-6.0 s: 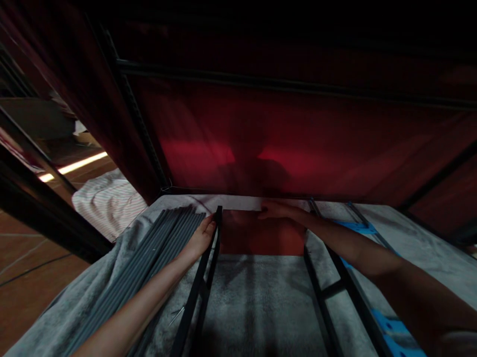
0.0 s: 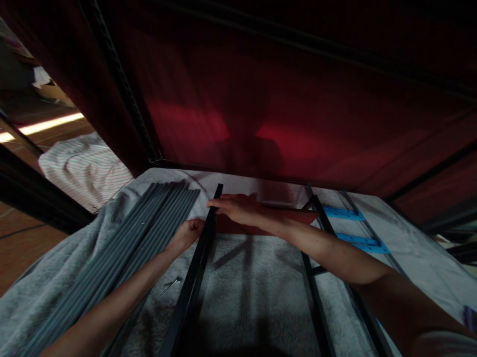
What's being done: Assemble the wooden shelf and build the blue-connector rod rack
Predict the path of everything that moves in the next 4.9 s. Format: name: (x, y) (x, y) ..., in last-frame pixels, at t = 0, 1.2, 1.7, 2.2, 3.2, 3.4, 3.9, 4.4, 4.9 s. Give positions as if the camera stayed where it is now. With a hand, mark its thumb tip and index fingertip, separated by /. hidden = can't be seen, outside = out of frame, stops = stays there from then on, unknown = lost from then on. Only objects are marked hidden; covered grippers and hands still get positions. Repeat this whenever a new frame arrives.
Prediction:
right hand: (215, 214)/(207, 211) (216, 212)/(208, 209) (216, 213)/(208, 208) (217, 213)/(207, 208) (218, 213)/(217, 197) (222, 211)/(219, 205) (225, 214)/(220, 207) stops

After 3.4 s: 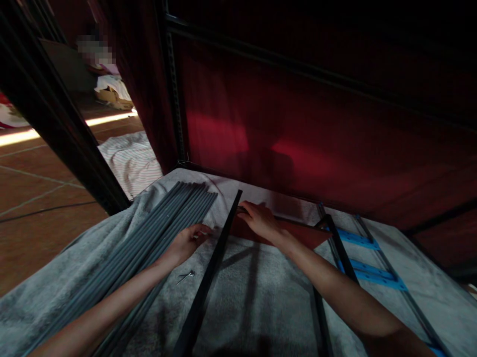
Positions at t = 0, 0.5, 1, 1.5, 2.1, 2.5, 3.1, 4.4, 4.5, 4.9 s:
left hand: (209, 238)/(211, 236) (188, 283)/(187, 284) (194, 264)/(198, 262) (223, 205)/(219, 206) (228, 207)/(223, 209) (232, 208)/(227, 209) (230, 211)/(230, 211) (233, 209)/(229, 212) (233, 210)/(229, 212) (233, 213)/(229, 211)

